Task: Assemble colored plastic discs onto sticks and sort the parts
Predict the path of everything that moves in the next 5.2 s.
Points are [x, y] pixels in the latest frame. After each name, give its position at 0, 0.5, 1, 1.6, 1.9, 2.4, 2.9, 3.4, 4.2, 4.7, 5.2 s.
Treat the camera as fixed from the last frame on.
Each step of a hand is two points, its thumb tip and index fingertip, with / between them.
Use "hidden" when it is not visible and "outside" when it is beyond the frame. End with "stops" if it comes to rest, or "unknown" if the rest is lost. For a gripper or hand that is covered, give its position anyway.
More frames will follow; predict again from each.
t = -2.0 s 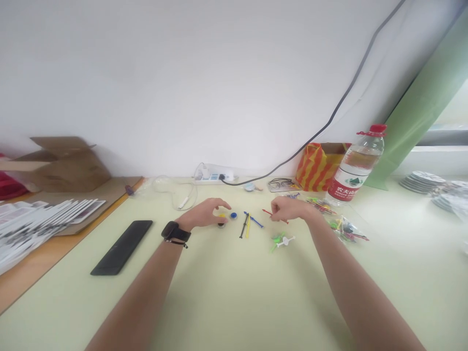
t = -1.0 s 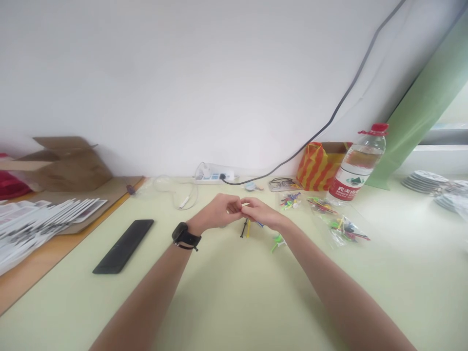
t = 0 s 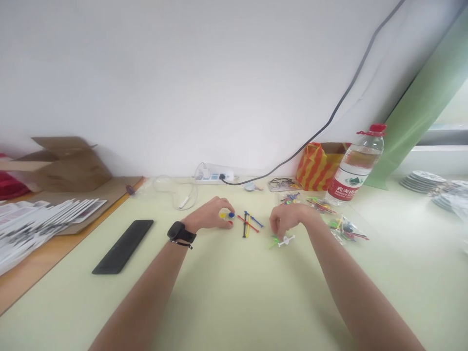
green plastic disc: [276, 240] [274, 224] [274, 214] [240, 206] [229, 221] [221, 235] [219, 228] hidden hidden hidden [221, 229]
white plastic disc: [286, 240] [286, 240] [286, 240] [286, 240] [284, 240] [282, 240] [280, 240] [265, 226] [240, 229] [227, 230] [227, 229]
green plastic stick: [276, 241] [278, 228] [276, 216] [242, 208] [233, 214] [235, 225] [231, 224] stops
white plastic stick: [287, 241] [287, 241] [287, 241] [287, 241] [284, 241] [281, 240] [278, 240] [263, 226] [245, 226] [237, 226] [236, 225]
left hand: [233, 226]/[234, 216] [224, 228]/[228, 215] [232, 225]/[235, 214] [240, 210]/[243, 202] [232, 224]/[235, 221] [221, 237]/[222, 235] [220, 230]/[220, 229] [224, 225]/[228, 216] [227, 232]/[233, 229] [225, 234]/[228, 235] [228, 233]/[233, 216]
right hand: [282, 243]/[279, 236] [281, 226]/[276, 225] [277, 221]/[273, 216] [244, 209]/[244, 208] [231, 221]/[233, 217] [239, 217]/[237, 207] [285, 248]/[282, 239] [269, 231]/[269, 228] [240, 217]/[240, 208] [240, 223]/[234, 224] [250, 218]/[252, 214]

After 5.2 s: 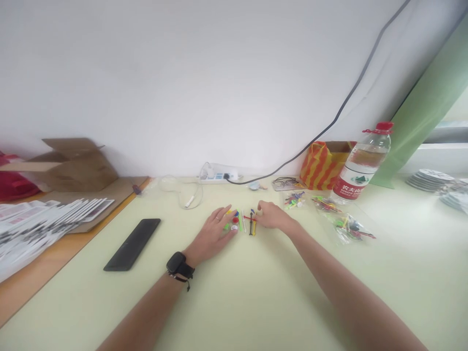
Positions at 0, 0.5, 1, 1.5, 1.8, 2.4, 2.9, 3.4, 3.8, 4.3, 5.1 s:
black plastic stick: [251, 223] [242, 224] [238, 224] [235, 223] [236, 224] [239, 225] hidden hidden hidden [239, 222] [239, 222]
yellow plastic stick: [254, 225] [245, 226] [241, 227] [238, 226] [237, 226] hidden hidden hidden hidden [241, 222] [241, 222]
clear plastic bag: [295, 200] [295, 200] [295, 200] [295, 200] [295, 200] [295, 200] [295, 200] [295, 200] [292, 200] [285, 215] [280, 215]
left hand: [235, 231]/[239, 214] [236, 236]/[240, 215] [234, 229]/[234, 210] [233, 228]/[232, 210] [234, 230]/[230, 208] [234, 228]/[234, 211] [237, 234]/[231, 208] unknown
right hand: [255, 217]/[258, 212] [245, 220]/[241, 217] [243, 222]/[238, 219] [239, 220]/[236, 218] [241, 220]/[235, 221] [242, 221]/[235, 221] [244, 220]/[238, 216] [243, 219]/[238, 215] [289, 197]/[288, 193] [293, 202]/[293, 203] [281, 204]/[277, 200]

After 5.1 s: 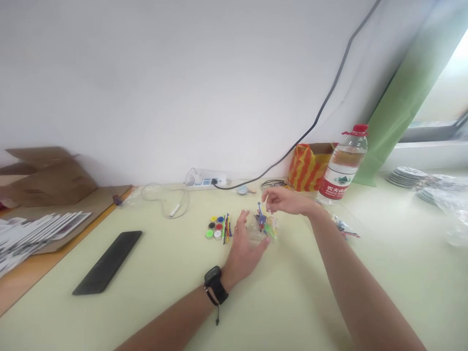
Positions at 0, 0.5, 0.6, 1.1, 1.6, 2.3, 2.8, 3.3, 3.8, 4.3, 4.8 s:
clear plastic bag: [265, 222] [264, 215] [266, 201] hidden hidden hidden hidden hidden hidden hidden hidden
black plastic disc: hidden hidden hidden hidden hidden [245, 200] [240, 195] [241, 202] [242, 206] [240, 214] [238, 221]
black plastic stick: hidden [252, 225] hidden hidden hidden [248, 202] [241, 197] [236, 200] [239, 206] [252, 212] [256, 231]
blue plastic disc: [263, 219] [268, 230] [269, 232] [275, 243] stops
left hand: [266, 239]/[250, 213] [266, 240]/[261, 226] [266, 241]/[263, 230] [264, 239]/[262, 230] [267, 237]/[265, 231] [252, 199]/[250, 198] [240, 185]/[240, 188] [242, 203]/[242, 200] [243, 212]/[239, 211] [245, 220]/[248, 219] [240, 225]/[241, 222]
right hand: [267, 210]/[263, 205] [268, 189]/[264, 188] [273, 180]/[270, 178] [272, 174]/[269, 169] [271, 236]/[265, 235] [249, 199]/[246, 195] [239, 200]/[239, 191] [242, 205]/[244, 202] [246, 211]/[245, 208] [260, 218]/[252, 215] [267, 232]/[262, 227]

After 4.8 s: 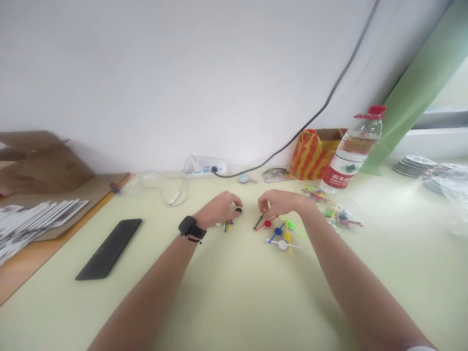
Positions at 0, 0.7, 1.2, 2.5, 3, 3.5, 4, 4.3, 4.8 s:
red plastic disc: [268, 223] [264, 200] hidden [246, 208] stops
red plastic stick: [267, 223] [259, 197] [249, 192] [252, 208] stops
blue plastic disc: [278, 231] [278, 231] [278, 231] [278, 231] [276, 227] [260, 205] [244, 193] [242, 202] [239, 217]
blue plastic stick: [276, 233] [276, 233] [276, 233] [276, 233] [272, 226] [259, 204] [246, 195] [252, 202] [262, 212]
left hand: [241, 213]/[241, 210] [242, 194]/[243, 193] [250, 197]/[250, 199] [246, 209]/[248, 207] [242, 210]/[248, 206] [242, 209]/[248, 202] [246, 200]/[249, 199] [248, 214]/[246, 215] [241, 221]/[243, 211]
right hand: [268, 220]/[264, 215] [256, 201]/[259, 200] [250, 196]/[247, 194] [260, 206]/[256, 206] [278, 233]/[274, 228] [261, 208]/[260, 205] [245, 198]/[245, 196] [259, 204]/[254, 201] [294, 227]/[295, 221]

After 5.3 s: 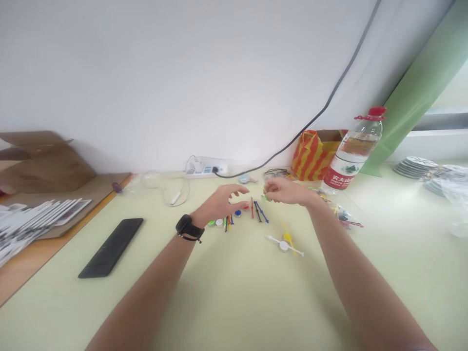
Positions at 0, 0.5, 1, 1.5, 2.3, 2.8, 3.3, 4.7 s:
green plastic disc: [268, 196] [257, 205] [246, 213] stops
green plastic stick: [265, 193] [255, 188] [260, 198] [264, 208] hidden hidden hidden hidden
yellow plastic disc: [287, 237] [287, 237] [288, 237] [291, 218] [249, 193] [245, 210] [242, 225] [238, 220]
yellow plastic stick: [288, 239] [288, 238] [288, 237] [291, 219] [249, 193] [250, 189] [267, 211] [268, 213]
white plastic disc: [284, 246] [284, 246] [284, 246] [284, 246] [284, 246] [284, 246] [284, 246] [248, 195]
white plastic stick: [285, 245] [285, 245] [285, 245] [285, 245] [285, 245] [285, 245] [285, 245] [253, 191]
left hand: [249, 204]/[250, 195] [253, 205]/[251, 207] [250, 219]/[253, 215] [245, 216]/[247, 204] [251, 200]/[253, 194] [247, 205]/[244, 204] [244, 231]/[245, 225] [251, 204]/[251, 203]
right hand: [270, 200]/[268, 197] [257, 194]/[254, 194] [285, 235]/[290, 227] [292, 221]/[289, 217] [249, 193]/[251, 192] [251, 195]/[247, 195] [270, 225]/[277, 220] [254, 196]/[251, 194]

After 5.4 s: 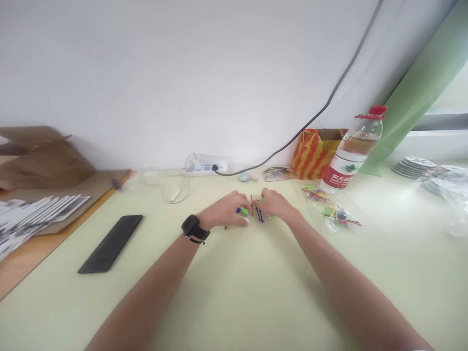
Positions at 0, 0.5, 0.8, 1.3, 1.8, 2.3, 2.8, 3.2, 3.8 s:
black plastic stick: hidden [255, 215] [253, 219] hidden hidden hidden hidden hidden [245, 216]
blue plastic stick: [259, 215] [258, 217] [258, 223] [258, 223] [258, 223] [253, 223] [248, 224] stops
left hand: [248, 224]/[252, 218] [248, 215]/[249, 214] [252, 215]/[253, 206] [256, 223]/[257, 203] [255, 219]/[257, 204] [246, 210]/[247, 207] [234, 199]/[235, 199] [234, 201]/[233, 205] [218, 204]/[218, 205]
right hand: [253, 203]/[261, 200] [256, 211]/[253, 206] [257, 214]/[255, 209] [267, 216]/[260, 210] [255, 214]/[254, 207] [251, 212]/[250, 207] [247, 212]/[244, 208] stops

